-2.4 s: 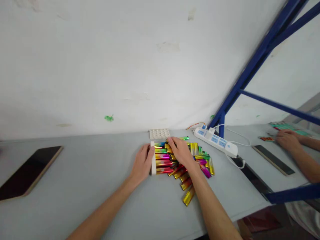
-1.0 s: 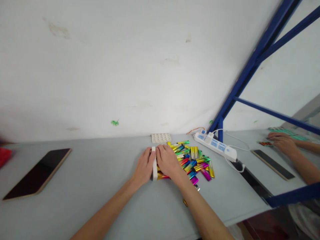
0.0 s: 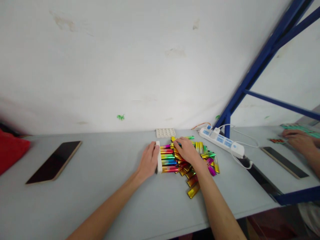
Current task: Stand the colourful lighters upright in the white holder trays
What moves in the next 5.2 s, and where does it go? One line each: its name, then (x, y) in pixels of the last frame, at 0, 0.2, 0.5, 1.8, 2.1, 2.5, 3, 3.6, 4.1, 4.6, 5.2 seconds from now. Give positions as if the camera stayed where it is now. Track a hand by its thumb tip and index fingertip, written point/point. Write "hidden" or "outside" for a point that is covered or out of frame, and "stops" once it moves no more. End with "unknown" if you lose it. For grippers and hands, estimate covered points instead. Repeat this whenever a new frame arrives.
white holder tray: (159, 157) (158, 157) (151, 156) (151, 152) (152, 152) (147, 152) (143, 150) (147, 137) (147, 134) (158, 133) (143, 132)
bunch of colourful lighters: (169, 160) (168, 160) (161, 160) (160, 159) (159, 155) (155, 158) (156, 161) (156, 160) (156, 160) (162, 159) (162, 159)
left hand: (158, 145)/(159, 150) (158, 145)/(157, 150) (154, 143)/(154, 149) (150, 140)/(151, 145) (149, 141)/(151, 145) (146, 139)/(147, 145) (140, 136)/(143, 143) (143, 141)/(140, 138) (144, 136)/(143, 135) (155, 136)/(155, 134) (161, 136)/(160, 134)
right hand: (173, 142)/(173, 146) (173, 142)/(172, 146) (172, 140)/(171, 145) (162, 146)/(158, 145) (153, 153)/(152, 153) (154, 151)/(154, 152) (152, 154)/(153, 154) (154, 152)/(153, 149) (153, 153)/(151, 152) (172, 137)/(170, 135) (170, 140)/(168, 141)

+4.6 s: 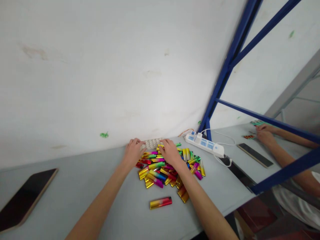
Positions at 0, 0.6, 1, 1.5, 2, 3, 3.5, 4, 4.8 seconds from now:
white holder tray: (146, 145) (130, 147) (129, 148) (117, 189) (134, 180) (138, 179) (138, 179) (138, 179) (133, 183)
gold lighter: hidden hidden hidden hidden (143, 148) (139, 160) (139, 163) (138, 162) (125, 170)
left hand: (143, 149)/(144, 147) (150, 148)/(149, 146) (149, 145)/(147, 143) (106, 207)/(100, 208) (120, 196)/(126, 179) (128, 191)/(127, 169) (128, 194)/(126, 176) (129, 194)/(126, 176) (128, 194)/(127, 174)
right hand: (160, 147)/(158, 146) (158, 151)/(157, 152) (160, 151)/(157, 149) (160, 150)/(159, 151) (142, 147)/(139, 150) (134, 156)/(135, 159) (135, 159)/(147, 171) (134, 161)/(142, 171) (122, 174)/(127, 173)

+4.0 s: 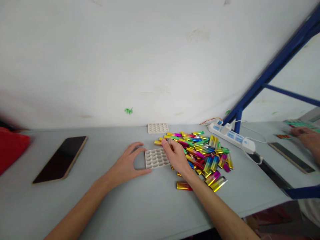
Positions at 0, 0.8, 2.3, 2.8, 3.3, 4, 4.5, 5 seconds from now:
gold lighter: (166, 141) (147, 148) stops
red and gold lighter: hidden hidden hidden (190, 136) (169, 132) (162, 145) (165, 151) (152, 146)
right hand: (160, 140)/(166, 151) (144, 151)/(148, 151) (190, 135)/(186, 134) (188, 135)/(184, 136) (172, 126)/(172, 125) (154, 141)/(155, 148) (151, 148)/(162, 157) (148, 146)/(153, 154)

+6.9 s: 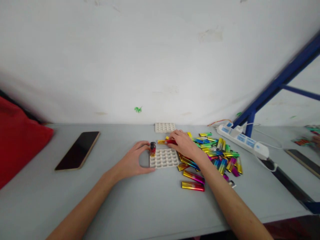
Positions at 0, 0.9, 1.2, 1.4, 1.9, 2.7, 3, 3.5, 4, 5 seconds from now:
red and gold lighter: (170, 141) (172, 142) (171, 144) (168, 143) (160, 151) (155, 148) stops
blue and gold lighter: hidden hidden hidden hidden hidden hidden (191, 162) (191, 162) (188, 162) (170, 143)
left hand: (154, 169)/(152, 151) (156, 164)/(154, 148) (157, 164)/(154, 148) (157, 164)/(154, 148) (157, 165)/(156, 148) (156, 162)/(152, 148) (156, 161)/(151, 148) (157, 162)/(153, 148) stops
right hand: (169, 143)/(169, 142) (168, 127)/(172, 146) (165, 130)/(170, 149) (167, 129)/(162, 147) (155, 150)/(158, 154) (162, 147)/(168, 152) (207, 169)/(206, 172) (200, 171)/(194, 169) (192, 165)/(186, 161) (165, 133)/(167, 144)

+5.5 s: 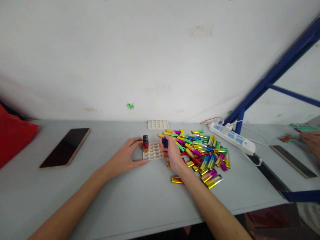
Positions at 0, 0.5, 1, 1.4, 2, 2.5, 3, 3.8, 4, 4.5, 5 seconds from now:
white holder tray: (154, 151) (151, 154) (147, 154) (158, 150) (156, 151) (156, 151) (157, 150) (152, 151) (154, 149) (158, 145) (158, 149)
blue and gold lighter: (165, 143) (151, 147) (143, 148) stops
green and gold lighter: hidden hidden hidden hidden (174, 140) (172, 142) (170, 138) (158, 147) (154, 151) (146, 150) (143, 156)
right hand: (161, 130)/(162, 146) (148, 145)/(153, 148) (144, 154)/(150, 155) (176, 135)/(176, 139) (171, 143)/(174, 142) (164, 134)/(167, 143) (162, 135)/(170, 147) (151, 148)/(159, 155) (149, 149)/(156, 156) (143, 156)/(148, 153) (182, 139)/(181, 139)

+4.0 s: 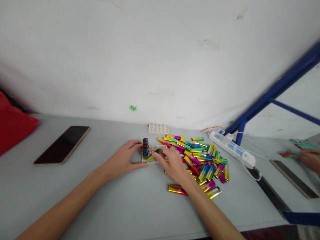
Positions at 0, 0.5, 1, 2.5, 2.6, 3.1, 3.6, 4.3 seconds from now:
white holder tray: (153, 153) (157, 148) (157, 153) (154, 160) (154, 160) (155, 160) (156, 161) (153, 162)
green and gold lighter: (154, 156) (145, 154) (142, 160) stops
magenta and gold lighter: hidden hidden (178, 144) (173, 146) (172, 147) (168, 146) (157, 146) (151, 147)
left hand: (146, 163)/(146, 148) (146, 162)/(146, 148) (147, 163)/(146, 147) (144, 169)/(144, 151) stops
right hand: (148, 153)/(154, 160) (141, 159)/(146, 156) (181, 145)/(180, 144) (172, 130)/(171, 151) (169, 132)/(171, 153) (169, 132)/(161, 145) (156, 140)/(156, 142) (149, 152)/(147, 150)

